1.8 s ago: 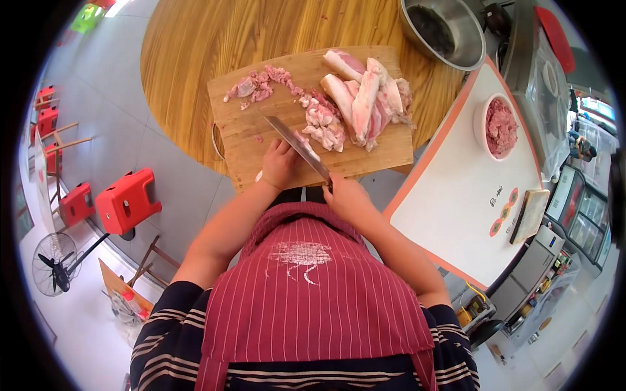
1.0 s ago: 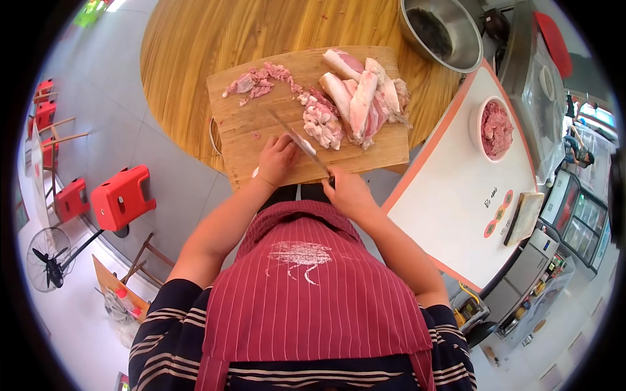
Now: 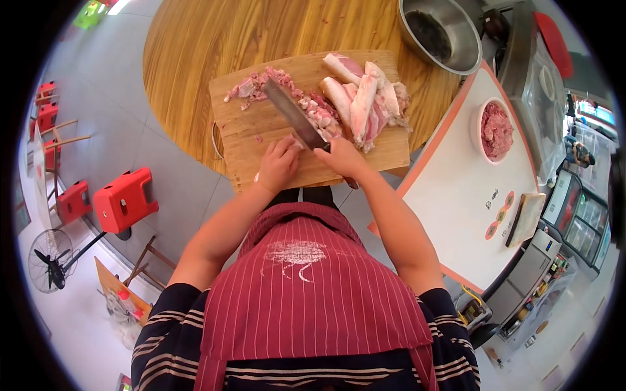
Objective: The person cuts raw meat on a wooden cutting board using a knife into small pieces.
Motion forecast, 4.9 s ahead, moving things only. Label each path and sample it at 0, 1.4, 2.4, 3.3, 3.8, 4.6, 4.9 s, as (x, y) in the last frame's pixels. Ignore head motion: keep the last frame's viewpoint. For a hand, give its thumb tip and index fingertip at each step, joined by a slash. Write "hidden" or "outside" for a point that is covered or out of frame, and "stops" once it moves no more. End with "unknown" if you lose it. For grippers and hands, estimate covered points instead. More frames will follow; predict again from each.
steel cleaver with dark handle: (297, 118) (317, 122) (299, 150) (287, 148) (280, 139) (290, 151) (301, 159)
right hand: (316, 152)/(322, 152) (334, 153)/(339, 151) (327, 188)/(333, 187) (316, 182)/(321, 176) (308, 170)/(314, 167) (319, 187)/(324, 181) (332, 193)/(337, 189)

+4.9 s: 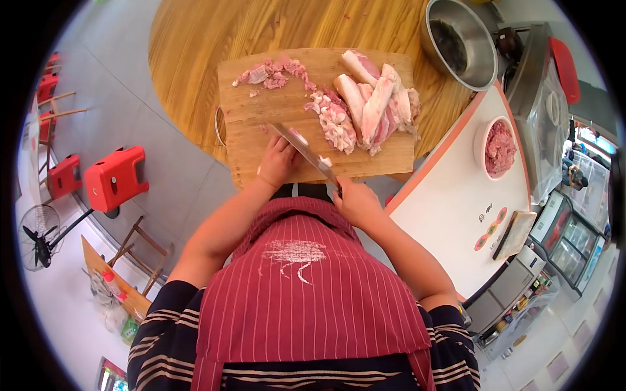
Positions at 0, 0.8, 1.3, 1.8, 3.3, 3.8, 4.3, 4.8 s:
steel cleaver with dark handle: (308, 154) (346, 111) (303, 155) (307, 155) (295, 146) (341, 115) (280, 140) (276, 132)
right hand: (336, 193)/(341, 189) (357, 161)/(359, 155) (333, 196)/(340, 187) (338, 194)/(345, 188) (324, 182)/(329, 174) (353, 158)/(356, 157) (312, 174)/(317, 169) (308, 167)/(313, 163)

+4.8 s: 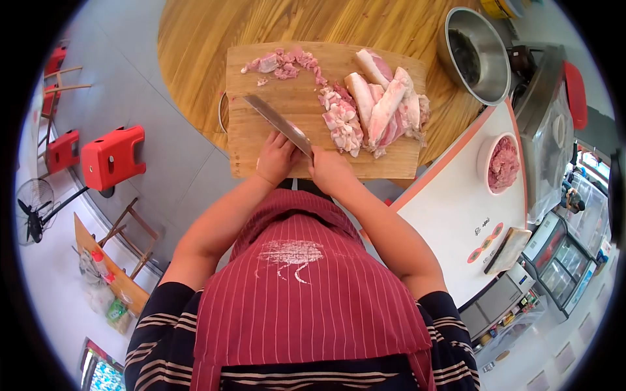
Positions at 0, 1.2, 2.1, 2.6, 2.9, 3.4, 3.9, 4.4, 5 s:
steel cleaver with dark handle: (281, 124) (307, 153) (302, 152) (305, 153) (270, 116) (343, 180) (282, 137) (278, 120) (302, 159)
left hand: (297, 151)/(302, 135) (297, 153)/(299, 137) (296, 149)/(298, 137) (295, 149)/(296, 134) (295, 149)/(298, 139) (294, 148)/(296, 140) (291, 152)/(294, 134) (295, 151)/(296, 140) (293, 153)/(290, 148)
right hand: (310, 163)/(315, 160) (335, 195)/(341, 191) (331, 193)/(338, 187) (333, 191)/(338, 188) (299, 145)/(305, 144) (336, 180)/(341, 170) (310, 172)/(317, 167) (297, 149)/(303, 144) (323, 194)/(329, 188)

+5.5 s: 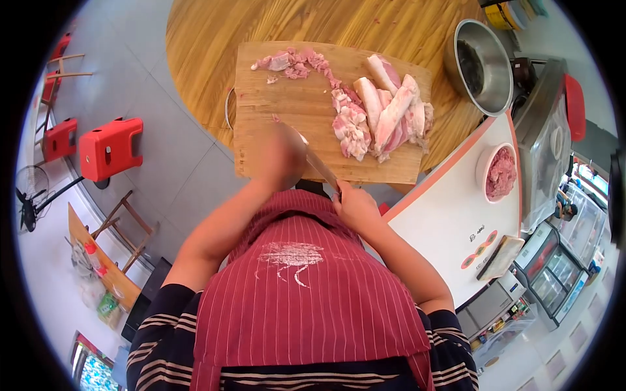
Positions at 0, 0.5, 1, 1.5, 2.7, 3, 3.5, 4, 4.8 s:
steel cleaver with dark handle: (315, 163) (338, 111) (351, 126) (323, 149) (359, 127) (320, 132) (356, 125) (317, 135) (323, 112)
small strip of fatty pork: (302, 139) (310, 132) (318, 124) (319, 124) (319, 123) (321, 122) (317, 124) stops
left hand: (294, 156)/(298, 137) (300, 150)/(297, 145) (315, 135)/(317, 124) (313, 143)/(321, 128) (314, 133)/(317, 128) (315, 136)/(317, 129) (314, 135)/(317, 129) (312, 140)/(318, 120) (315, 136)/(319, 129)
right hand: (333, 192)/(338, 189) (351, 151)/(358, 161) (356, 181)/(362, 162) (334, 198)/(347, 185) (360, 176)/(362, 176) (336, 178)/(343, 169) (363, 170)/(362, 173) (334, 182)/(342, 173) (334, 151)/(340, 153)

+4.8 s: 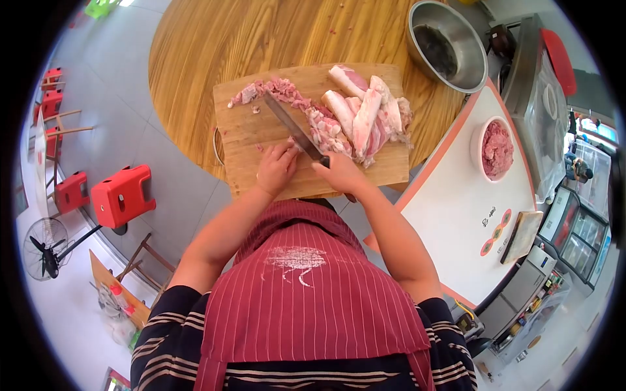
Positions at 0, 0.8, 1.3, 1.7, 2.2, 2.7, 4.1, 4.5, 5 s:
steel cleaver with dark handle: (297, 132) (298, 156) (289, 133) (306, 171) (303, 165) (318, 138) (322, 142) (300, 170) (304, 172)
right hand: (315, 167)/(322, 167) (322, 197)/(329, 186) (312, 171)/(319, 168) (329, 212)/(338, 200) (325, 207)/(332, 198) (331, 180)/(338, 182) (336, 182)/(342, 188) (322, 213)/(331, 202) (323, 209)/(329, 200)

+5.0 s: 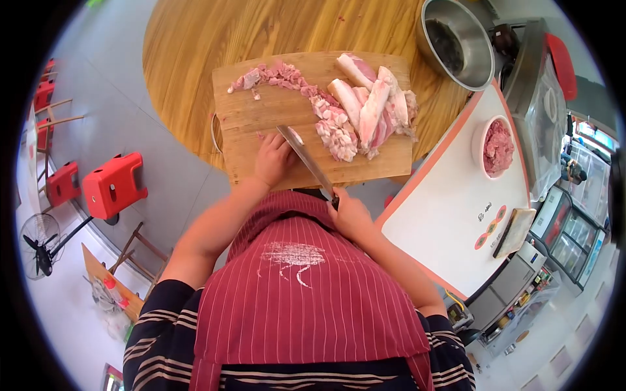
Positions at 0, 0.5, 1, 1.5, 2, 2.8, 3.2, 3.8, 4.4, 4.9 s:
steel cleaver with dark handle: (307, 161) (336, 136) (287, 138) (340, 139) (285, 139) (301, 160) (284, 125) (298, 161) (334, 125) (298, 164)
left hand: (293, 156)/(296, 141) (291, 149)/(293, 142) (292, 151)/(295, 138) (288, 151)/(291, 144) (290, 153)/(293, 139) (293, 150)/(292, 139) (291, 153)/(292, 144) (289, 154)/(291, 144) (282, 154)/(282, 148) (286, 160)/(287, 145)
right hand: (326, 200)/(332, 191) (341, 180)/(344, 183) (310, 181)/(316, 172) (353, 185)/(353, 183) (307, 183)/(315, 172) (326, 204)/(334, 195) (308, 162)/(315, 156) (322, 203)/(330, 192) (343, 172)/(348, 174) (325, 208)/(333, 197)

